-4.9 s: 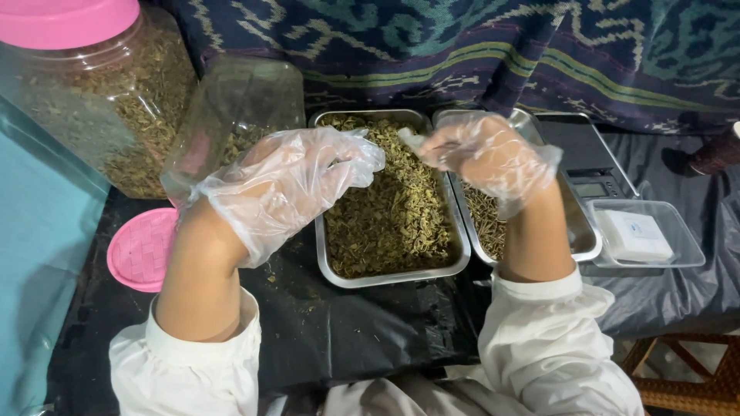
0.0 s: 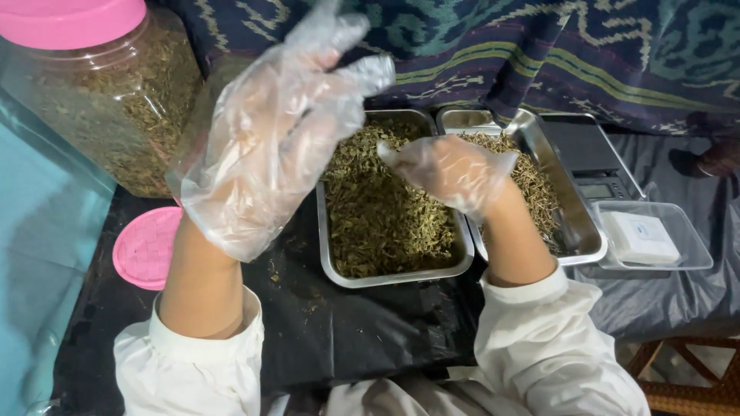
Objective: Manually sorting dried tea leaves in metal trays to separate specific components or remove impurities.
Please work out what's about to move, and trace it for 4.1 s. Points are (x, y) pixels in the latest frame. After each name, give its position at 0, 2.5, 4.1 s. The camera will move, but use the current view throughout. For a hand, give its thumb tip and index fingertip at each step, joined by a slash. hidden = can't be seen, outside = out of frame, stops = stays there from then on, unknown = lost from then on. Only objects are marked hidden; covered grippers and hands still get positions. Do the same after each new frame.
left hand: (327, 98)/(359, 48) (352, 130)/(369, 101) (354, 135)/(360, 86)
right hand: (467, 166)/(403, 172) (514, 145)/(512, 150) (384, 258)/(336, 230)

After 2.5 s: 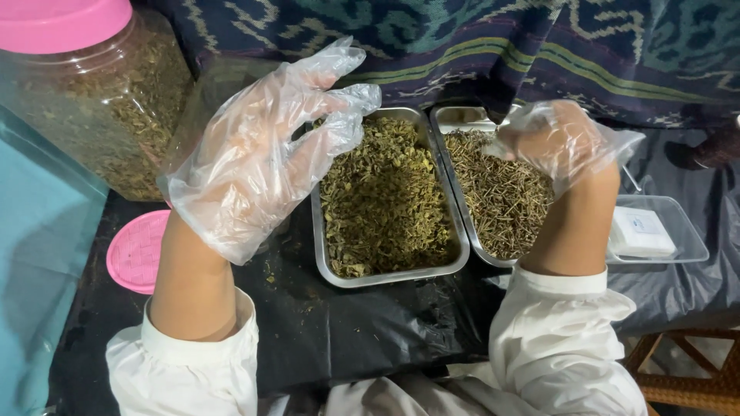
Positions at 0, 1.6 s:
left hand: (339, 128)/(356, 98) (342, 133)/(347, 83)
right hand: (507, 140)/(505, 145) (378, 256)/(329, 229)

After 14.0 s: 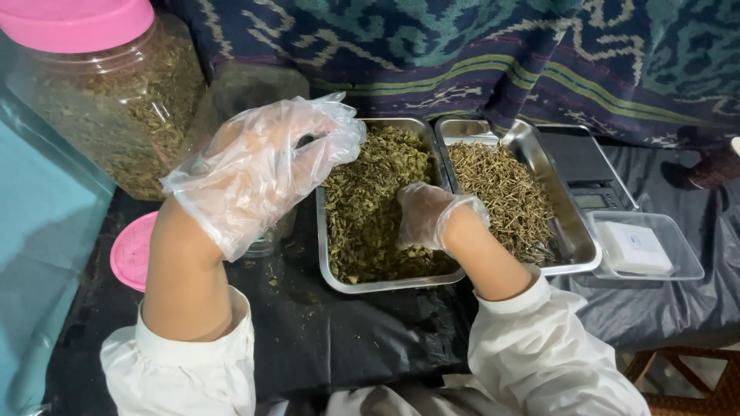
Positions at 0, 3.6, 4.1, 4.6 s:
right hand: (440, 221)/(412, 237) (422, 206)/(387, 203) (404, 165)/(399, 141) (436, 146)/(406, 143)

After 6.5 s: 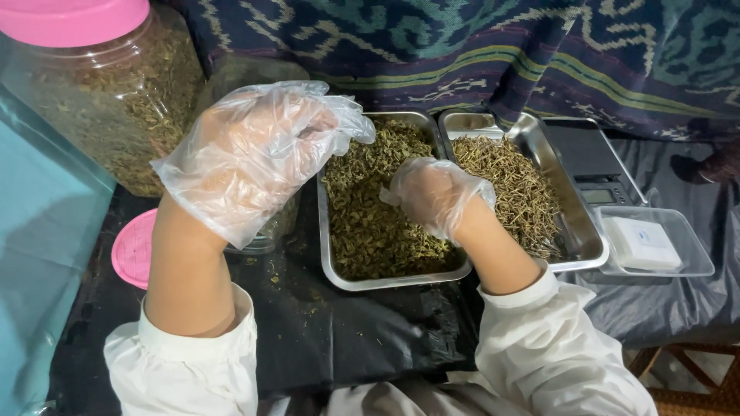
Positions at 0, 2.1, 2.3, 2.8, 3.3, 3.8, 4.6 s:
left hand: (316, 136)/(303, 111) (309, 141)/(305, 121) (307, 141)/(305, 122) (304, 140)/(303, 125) (305, 141)/(306, 127) stops
right hand: (391, 191)/(389, 184) (353, 214)/(353, 209) (400, 187)/(387, 197) (556, 165)/(440, 147) (495, 148)/(497, 152) (429, 173)/(419, 134) (411, 211)/(402, 207)

